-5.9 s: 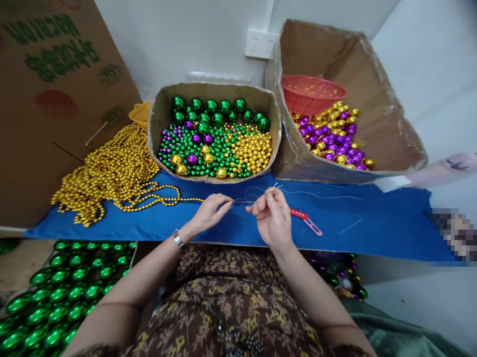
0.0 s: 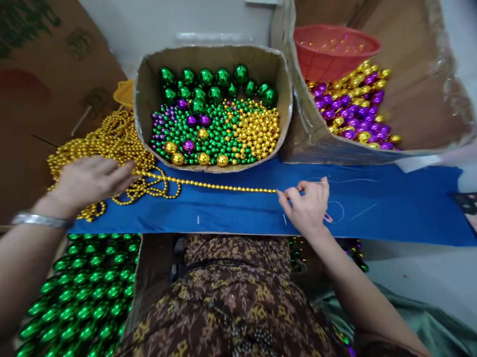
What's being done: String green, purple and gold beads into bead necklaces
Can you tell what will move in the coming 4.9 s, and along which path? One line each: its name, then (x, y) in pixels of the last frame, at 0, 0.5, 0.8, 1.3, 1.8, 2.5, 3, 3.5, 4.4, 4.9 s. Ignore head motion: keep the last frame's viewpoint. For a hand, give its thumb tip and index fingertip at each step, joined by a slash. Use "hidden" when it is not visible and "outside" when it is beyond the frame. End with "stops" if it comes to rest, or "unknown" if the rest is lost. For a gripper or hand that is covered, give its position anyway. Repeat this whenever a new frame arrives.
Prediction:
long gold bead strand: (119, 164) (105, 172) (129, 168) (120, 168) (112, 178) (140, 171) (109, 172) (108, 173) (107, 171) (130, 166)
short gold bead strand: hidden hidden hidden hidden hidden hidden hidden hidden (253, 174) (307, 176)
thin white thread: (337, 209) (337, 209) (337, 209) (337, 209) (337, 209) (337, 209) (337, 209) (337, 209) (315, 209) (245, 181)
left hand: (137, 183)/(134, 178) (246, 207)/(250, 195) (236, 211)/(238, 210) (258, 204)/(256, 207) (193, 201)/(195, 199) (200, 219)/(198, 217) (196, 219)/(196, 219) (194, 219)/(197, 221) (220, 193)/(216, 199) (182, 184)/(178, 186)
right hand: (279, 191)/(287, 197) (284, 193)/(290, 195) (299, 188)/(308, 194) (296, 192)/(301, 192) (291, 195)/(301, 198) (288, 215)/(295, 221) (287, 217)/(295, 222) (287, 216)/(295, 222) (237, 195)/(233, 183) (340, 175)/(335, 173)

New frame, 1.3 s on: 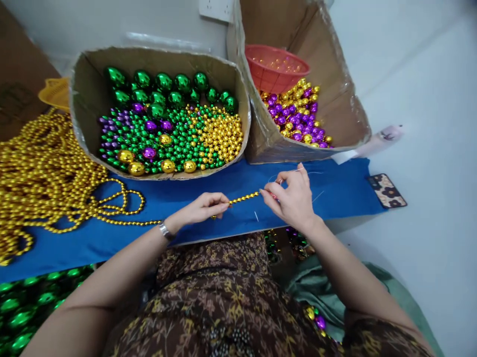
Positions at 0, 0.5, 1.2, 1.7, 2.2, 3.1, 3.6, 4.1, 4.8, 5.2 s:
long gold bead strand: (52, 183) (37, 191) (75, 185) (32, 189) (33, 190) (28, 189) (65, 181) (55, 183) (37, 188) (42, 185)
short gold bead strand: hidden hidden hidden hidden hidden (224, 178) (273, 175) (298, 173) stops
pink thread snips: (287, 206) (287, 206) (287, 206) (287, 206) (287, 206) (287, 206) (287, 206) (290, 205) (244, 192) (237, 190)
thin white thread: (290, 202) (290, 202) (290, 202) (290, 202) (290, 202) (276, 203) (212, 185) (210, 186) (205, 189) (244, 181)
left hand: (231, 206)/(230, 210) (161, 212)/(164, 210) (172, 231)/(170, 230) (168, 233)/(168, 232) (165, 233)/(169, 234) (192, 200)/(188, 207) (147, 196)/(143, 199) unknown
right hand: (262, 190)/(267, 190) (259, 194)/(268, 196) (260, 213)/(267, 217) (260, 215)/(267, 219) (259, 214)/(267, 218) (211, 201)/(206, 189) (298, 172)/(294, 170) (280, 203)/(282, 198) (238, 193)/(239, 185) (233, 190)/(233, 184)

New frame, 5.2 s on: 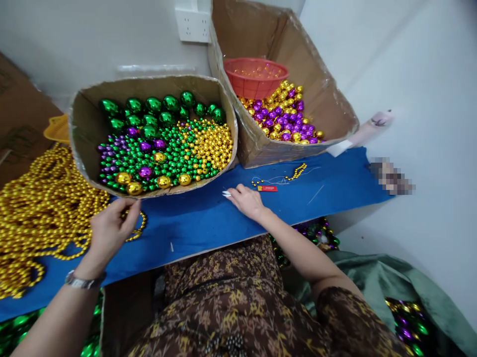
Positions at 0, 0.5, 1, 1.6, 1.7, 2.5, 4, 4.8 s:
pink thread snips: (233, 196) (244, 195) (401, 111) hidden hidden (348, 242) (302, 212) (302, 212)
long beading needle: (316, 193) (316, 193) (316, 193) (316, 193) (316, 193) (316, 193) (323, 188) (276, 198)
thin white thread: (218, 190) (248, 178) (276, 167) (344, 211) (337, 218) (305, 221) (229, 171) (244, 195)
left hand: (142, 206)/(140, 207) (177, 210)/(175, 207) (272, 169)/(273, 155) (360, 205)/(355, 207) (356, 211)/(346, 214) (337, 224)/(333, 228) (252, 135)/(242, 136) (266, 197)/(262, 199)
right hand: (230, 197)/(231, 191) (247, 191)/(243, 191) (352, 108)/(323, 113) unknown

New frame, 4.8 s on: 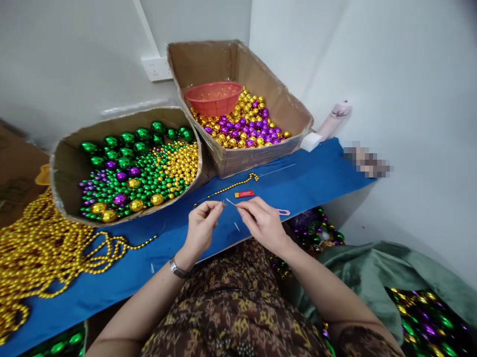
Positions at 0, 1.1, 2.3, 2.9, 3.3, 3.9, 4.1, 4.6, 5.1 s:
long beading needle: (233, 203) (229, 206) (229, 174) (244, 80) (196, 48) (184, 186) (184, 191) (186, 189) (188, 188)
thin white thread: (221, 205) (219, 205) (219, 186) (228, 167) (200, 136) (200, 218) (201, 218) (203, 215) (204, 214)
left hand: (222, 204)/(224, 207) (221, 207)/(222, 208) (206, 202)/(208, 203) (220, 195)/(222, 200) (210, 185)/(212, 189) (162, 196)/(160, 196) (150, 185)/(148, 185) (130, 162)/(120, 156) (153, 171)/(156, 171)
right hand: (241, 209)/(234, 206) (239, 211)/(232, 208) (238, 158)/(236, 165) (234, 83)/(233, 95) (173, 28)/(169, 53) (204, 190)/(202, 193) (204, 198)/(202, 201) (207, 199)/(206, 202) (209, 200)/(207, 203)

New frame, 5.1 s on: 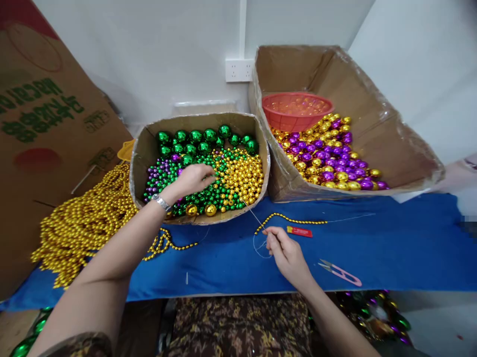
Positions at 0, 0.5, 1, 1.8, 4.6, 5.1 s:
long beading needle: (257, 219) (250, 222) (249, 225) (246, 223) (447, 271) outside
thin white thread: (259, 248) (258, 247) (258, 250) (275, 252) hidden hidden
left hand: (213, 176)/(214, 176) (210, 200)/(220, 198) (210, 199)/(217, 197) (224, 235)/(227, 228) unknown
right hand: (270, 234)/(263, 233) (264, 237)/(258, 237) (261, 240)/(255, 238) (253, 236)/(246, 231) (430, 307)/(409, 293) outside/(452, 315)

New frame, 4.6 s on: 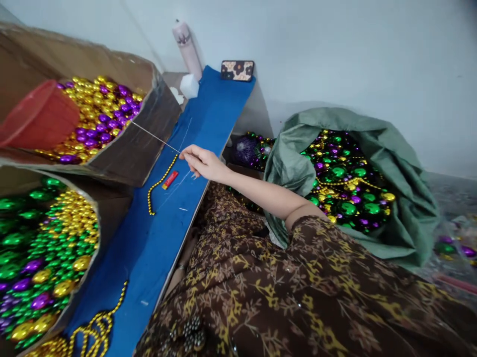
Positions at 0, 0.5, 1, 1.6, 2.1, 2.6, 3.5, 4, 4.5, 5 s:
long beading needle: (157, 138) (176, 120) (157, 161) (141, 217) (114, 238) (92, 253) (110, 242) (111, 253) (114, 247) (125, 244)
thin white thread: hidden hidden (173, 195) (166, 220) (158, 207) hidden hidden (146, 217) (149, 215) (153, 214)
small green bead: hidden hidden hidden hidden (59, 258) (53, 270) (127, 235) (128, 244) (127, 242) (136, 239)
large gold bead: (82, 264) (82, 264) hidden hidden hidden hidden (76, 271) (50, 278) (60, 272) (71, 272)
right hand: (184, 156)/(181, 159) (201, 144)/(195, 147) (178, 172)/(176, 176) (159, 214)/(161, 216) (135, 231)/(137, 233) (122, 240)/(122, 241) (131, 234)/(135, 234) (133, 241)/(134, 241) (133, 238)/(136, 239) (139, 236)/(141, 237)

